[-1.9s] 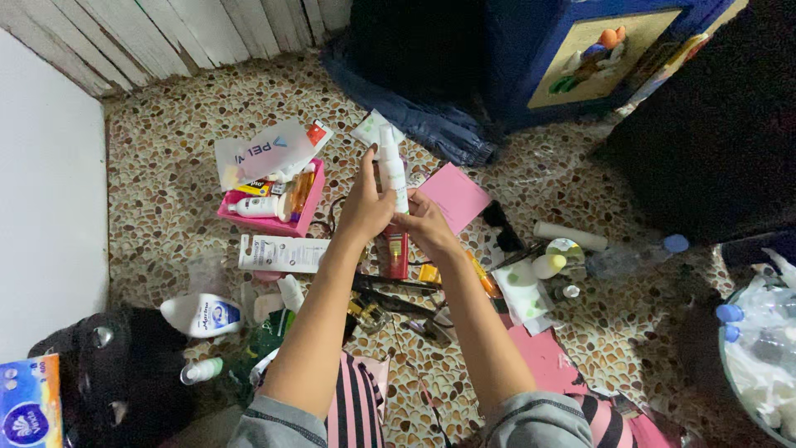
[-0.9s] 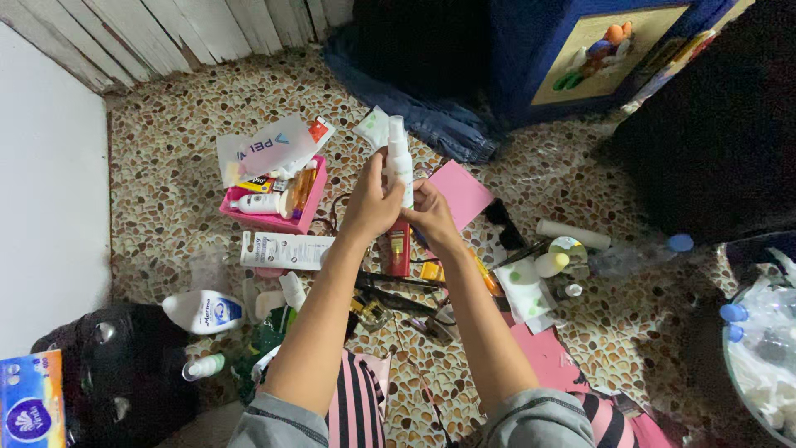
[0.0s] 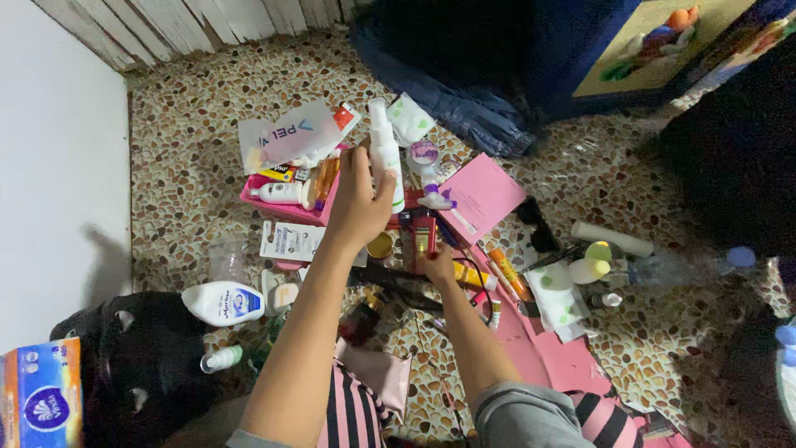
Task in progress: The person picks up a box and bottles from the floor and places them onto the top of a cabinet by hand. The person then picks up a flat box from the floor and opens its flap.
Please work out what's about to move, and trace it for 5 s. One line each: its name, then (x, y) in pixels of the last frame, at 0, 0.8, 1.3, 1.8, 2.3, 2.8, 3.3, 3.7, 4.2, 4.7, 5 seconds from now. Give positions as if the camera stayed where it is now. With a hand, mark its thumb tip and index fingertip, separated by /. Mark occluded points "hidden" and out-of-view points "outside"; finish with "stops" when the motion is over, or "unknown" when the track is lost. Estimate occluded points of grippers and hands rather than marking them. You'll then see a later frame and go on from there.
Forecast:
white spray bottle: (386, 154) (376, 155) (339, 165) (347, 189) (329, 178) (309, 176) (315, 181) (313, 179) (360, 185) (403, 198) (409, 205)
red bottle with black cap: (424, 240) (427, 240) (380, 193) (359, 175) (342, 169) (323, 182) (330, 187) (349, 180) (411, 194) (471, 215) (461, 192)
pink jar with gold lid: (379, 245) (379, 245) (379, 245) (379, 245) (379, 245) (379, 248) (381, 251) (395, 242) (476, 173) (493, 188) (472, 199)
left hand: (391, 175)/(374, 153) (381, 175)/(364, 147) (348, 160)/(343, 156) (347, 193)/(373, 161) (339, 178)/(356, 157) (320, 176)/(329, 164) (325, 182)/(330, 178) (323, 179)/(331, 172) (376, 177)/(377, 178) (412, 194)/(432, 181) (421, 195)/(428, 189)
right hand: (418, 251)/(435, 236) (419, 253)/(422, 254) (399, 219)/(385, 196) (376, 197)/(379, 165) (381, 194)/(371, 194) (381, 262)/(387, 231) (376, 270)/(384, 231) (378, 253)/(395, 224) (473, 165)/(509, 142) (488, 173)/(517, 139) (457, 179)/(487, 142)

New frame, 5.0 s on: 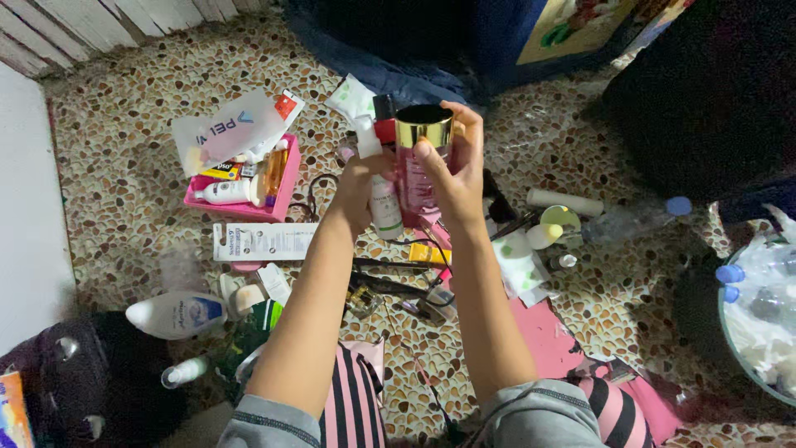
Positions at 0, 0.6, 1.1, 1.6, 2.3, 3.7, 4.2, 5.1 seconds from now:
white spray bottle: (378, 180) (387, 181) (383, 185) (379, 184) (408, 187) (399, 190) stops
red bottle with black cap: (389, 139) (370, 137) (389, 123) (379, 116) (408, 118) (394, 118) (398, 116) (404, 112)
pink jar with gold lid: (424, 158) (421, 162) (416, 166) (412, 157) (442, 163) (428, 160) stops
orange tube bottle: (466, 237) (466, 237) (466, 237) (466, 237) (450, 241) (471, 200) (470, 189) (468, 234)
slim beige tube with clear cap: (467, 247) (467, 247) (467, 247) (467, 247) hidden hidden (481, 170) hidden
left hand: (389, 169)/(396, 162) (408, 153)/(414, 140) (406, 165)/(405, 138) (402, 163)/(399, 133) (430, 168)/(427, 141) (416, 163)/(415, 138) (408, 165)/(413, 138) (414, 162)/(412, 135)
right hand: (418, 145)/(446, 103) (424, 137)/(436, 113) (434, 129)/(429, 122) (471, 127)/(438, 126) (441, 257)/(452, 237) (458, 173)/(447, 169) (453, 167)/(446, 148) (476, 209)/(471, 212)

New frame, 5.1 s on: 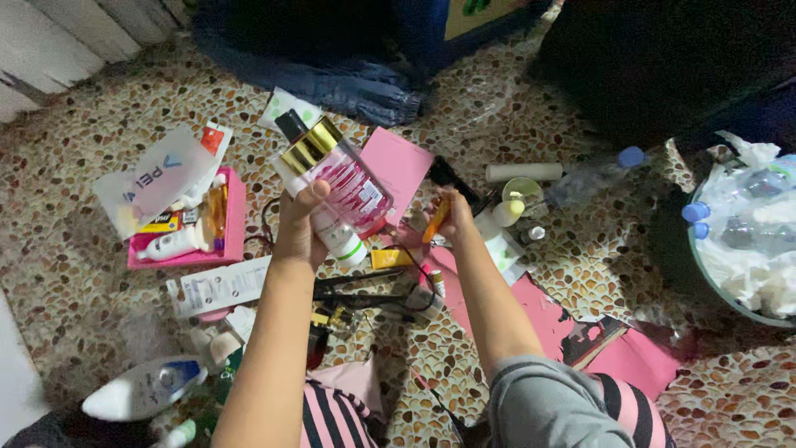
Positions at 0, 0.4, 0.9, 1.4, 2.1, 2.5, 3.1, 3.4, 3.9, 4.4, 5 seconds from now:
white spray bottle: (325, 219) (341, 212) (349, 206) (345, 207) (324, 204) (312, 233) (302, 233) (304, 232) (316, 232) (317, 235) (317, 241)
red bottle with black cap: (298, 136) (312, 133) (329, 135) (319, 133) (288, 119) (269, 137) (306, 140) (304, 136) (318, 139) (323, 143) (324, 148)
pink jar with gold lid: (338, 178) (356, 176) (366, 174) (361, 171) (342, 163) (321, 192) (337, 209) (337, 205) (349, 206) (351, 211) (354, 220)
orange tube bottle: (437, 220) (477, 139) hidden hidden (415, 203) (406, 242) (425, 249) (424, 254) (435, 180) (439, 169) (441, 166)
slim beige tube with clear cap: hidden hidden hidden hidden (421, 138) (375, 160) (388, 173) (394, 179) (403, 188) (408, 189) (411, 187)
left hand: (321, 189)/(323, 152) (346, 184)/(331, 152) (358, 178)/(351, 158) (352, 176)/(347, 156) (325, 173)/(325, 142) (283, 205)/(319, 155) (307, 222)/(333, 174) (308, 220)/(327, 168) (320, 220)/(331, 171) (322, 225)/(338, 175) (330, 231)/(342, 178)
right hand: (442, 190)/(438, 194) (459, 141)/(462, 142) (477, 133)/(478, 115) (451, 138)/(451, 136) (424, 146)/(418, 145) (393, 175)/(370, 169) (369, 191)/(358, 210) (376, 184)/(356, 190) (484, 167)/(480, 170) (465, 145)/(462, 145) (495, 136)/(482, 132)

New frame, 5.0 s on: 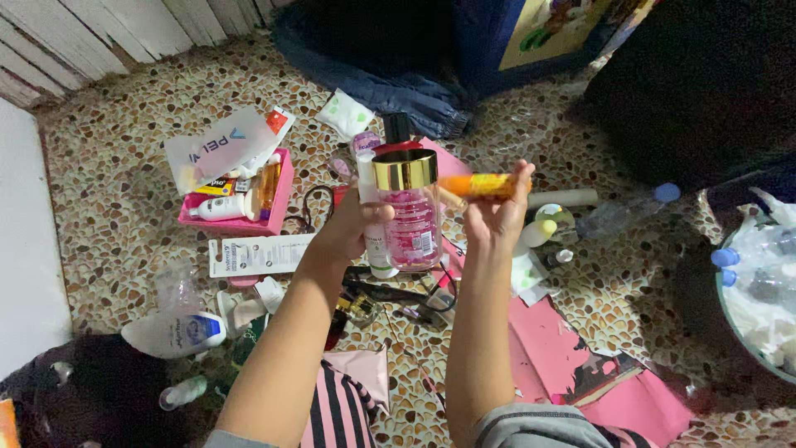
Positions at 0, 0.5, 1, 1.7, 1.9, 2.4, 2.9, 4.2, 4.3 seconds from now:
white spray bottle: (374, 221) (369, 217) (368, 216) (361, 208) (363, 207) (365, 208) (372, 210) (549, 64) (646, 33)
red bottle with black cap: (399, 147) (390, 144) (388, 146) (360, 131) (365, 131) (369, 133) (376, 136) outside outside
pink jar with gold lid: (409, 210) (404, 205) (406, 209) (389, 181) (394, 181) (398, 184) (404, 189) (626, 18) outside
orange tube bottle: (483, 185) (471, 127) (419, 146) (465, 144) (485, 158) (473, 177) (468, 172) outside outside
slim beige tube with clear cap: (453, 199) (445, 193) (440, 197) (448, 164) (456, 161) (459, 162) (457, 155) outside outside
left hand: (392, 213)/(403, 176) (385, 210)/(400, 173) (385, 216)/(395, 176) (368, 179)/(370, 156) (369, 187)/(383, 151) (375, 188)/(391, 152) (383, 196)/(389, 153) outside outside
right hand: (532, 170)/(521, 165) (492, 155)/(480, 148) (447, 175)/(427, 166) (456, 178)/(444, 160) (460, 180)/(448, 165) (462, 183)/(450, 165) (458, 169)/(446, 152) outside outside

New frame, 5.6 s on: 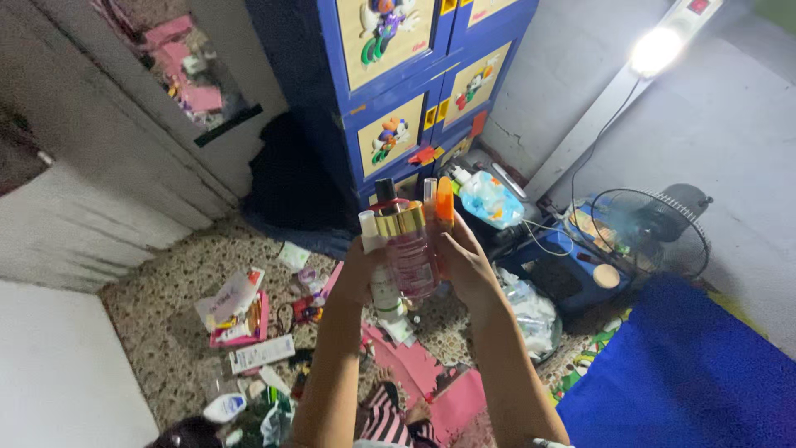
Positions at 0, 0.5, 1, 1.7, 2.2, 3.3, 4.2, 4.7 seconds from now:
white spray bottle: (378, 266) (386, 204) (444, 137) (466, 38) outside outside outside outside
red bottle with black cap: (388, 205) (400, 139) (457, 68) outside outside outside outside outside
pink jar with gold lid: (409, 251) (413, 188) (475, 123) (503, 23) outside outside outside outside
orange tube bottle: (444, 214) (462, 149) (530, 70) outside outside outside outside outside
slim beige tube with clear cap: (430, 203) (450, 136) (512, 63) outside outside hidden hidden hidden
left hand: (393, 253)/(397, 235) (392, 185)/(396, 161) (456, 129)/(453, 93) (482, 27)/outside outside outside outside outside
right hand: (439, 232)/(432, 207) (455, 160)/(443, 150) (515, 73)/(500, 73) outside outside outside outside outside

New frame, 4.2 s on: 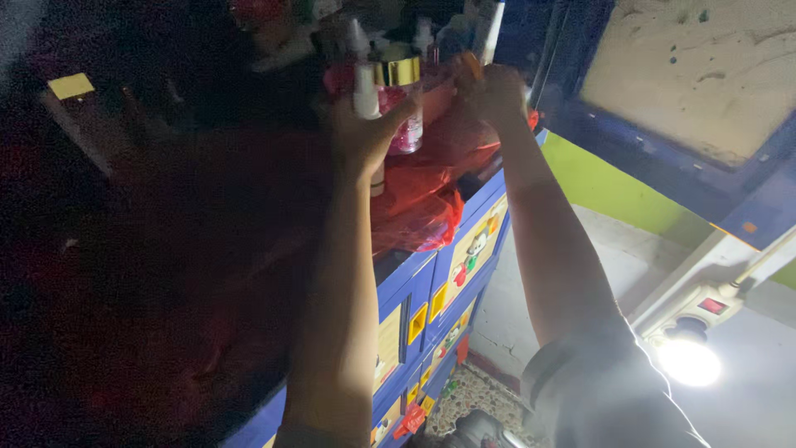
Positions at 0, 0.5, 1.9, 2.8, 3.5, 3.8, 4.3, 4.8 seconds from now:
white spray bottle: (369, 124) (381, 122) (400, 115) (395, 117) (391, 113) (390, 107) (389, 111) (382, 114)
red bottle with black cap: (341, 85) (354, 82) (378, 78) (376, 76) (374, 72) (371, 69) (367, 69) (359, 66)
pink jar with gold lid: (398, 107) (411, 110) (433, 115) (428, 115) (425, 114) (426, 108) (425, 107) (420, 103)
orange tube bottle: (469, 70) (471, 81) (477, 85) (480, 89) (456, 29) (443, 29) (477, 43) (490, 37)
left hand: (413, 104)/(385, 90) (427, 105)/(391, 83) (449, 115)/(434, 92) (446, 123)/(422, 93) (442, 119)/(413, 78) (440, 115)/(419, 78) (441, 112)/(403, 73) (433, 106)/(407, 72)
right hand: (464, 77)/(476, 84) (462, 73)/(487, 89) (473, 92)/(492, 90) (484, 103)/(492, 87) (452, 52)/(468, 33) (433, 29)/(455, 40) (470, 16)/(460, 36) (483, 39)/(486, 35)

